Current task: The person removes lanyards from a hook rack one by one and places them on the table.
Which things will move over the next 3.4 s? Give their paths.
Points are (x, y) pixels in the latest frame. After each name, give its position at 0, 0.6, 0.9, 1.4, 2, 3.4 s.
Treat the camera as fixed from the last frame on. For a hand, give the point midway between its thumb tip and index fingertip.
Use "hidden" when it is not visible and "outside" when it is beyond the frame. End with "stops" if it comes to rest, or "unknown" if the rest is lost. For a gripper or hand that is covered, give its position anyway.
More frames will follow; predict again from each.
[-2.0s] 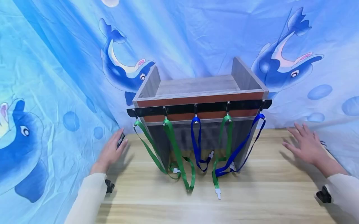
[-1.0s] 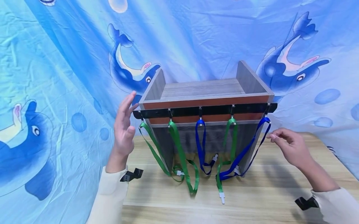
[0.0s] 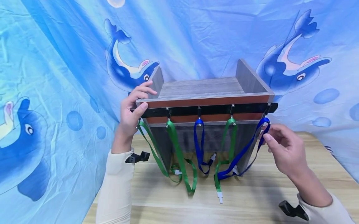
blue lanyard: (250, 145) (250, 145) (252, 146) (253, 149) (258, 148) (294, 129)
right hand: (264, 133) (247, 135) (251, 138) (253, 140) (261, 139) (297, 107)

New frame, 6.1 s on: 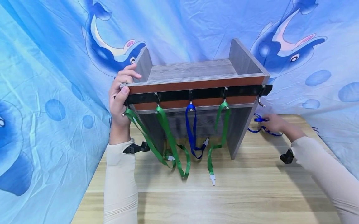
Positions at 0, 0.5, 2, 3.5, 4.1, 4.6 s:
right hand: (260, 124) (261, 127) (261, 119) (286, 95) (286, 118) (265, 126)

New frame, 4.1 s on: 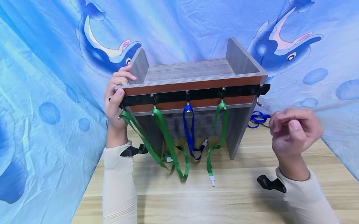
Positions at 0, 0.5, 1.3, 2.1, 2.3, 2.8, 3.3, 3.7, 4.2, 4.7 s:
green lanyard: (222, 140) (222, 140) (222, 140) (219, 129) (222, 127) (233, 141) (256, 153) (278, 144) (280, 124) (284, 91)
right hand: (285, 118) (264, 126) (209, 125) (215, 125) (218, 127) (226, 123) (260, 127) (295, 111) (300, 93) (305, 60)

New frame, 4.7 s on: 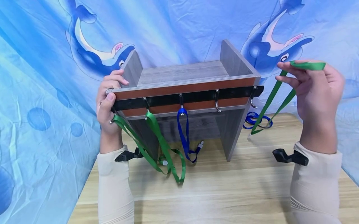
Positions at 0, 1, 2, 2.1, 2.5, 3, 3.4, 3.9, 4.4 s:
green lanyard: (278, 92) (274, 125) (264, 137) (263, 137) (258, 136) (262, 135) (266, 135) stops
right hand: (297, 61) (271, 105) (265, 131) (264, 129) (262, 141) (266, 134) (264, 130) (264, 118) (260, 110)

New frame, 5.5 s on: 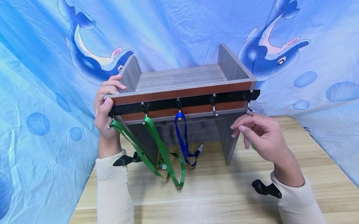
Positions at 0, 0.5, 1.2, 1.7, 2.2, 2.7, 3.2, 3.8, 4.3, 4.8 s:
blue lanyard: (183, 139) (183, 139) (183, 139) (185, 137) (203, 152) (224, 151) (259, 142) (301, 111) (299, 103) (297, 102)
right hand: (236, 129) (205, 133) (181, 139) (178, 144) (189, 139) (217, 133) (263, 120) (305, 85) (304, 81) (306, 79)

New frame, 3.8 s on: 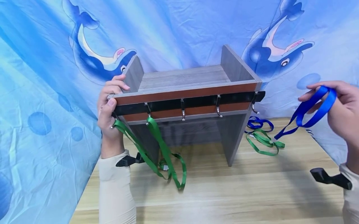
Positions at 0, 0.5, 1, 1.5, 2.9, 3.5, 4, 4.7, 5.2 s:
blue lanyard: (307, 113) (305, 105) (302, 104) (292, 114) (286, 128) (294, 128) stops
right hand: (310, 87) (308, 83) (310, 81) (297, 96) (290, 120) (295, 111) (293, 106) (239, 141) (183, 146)

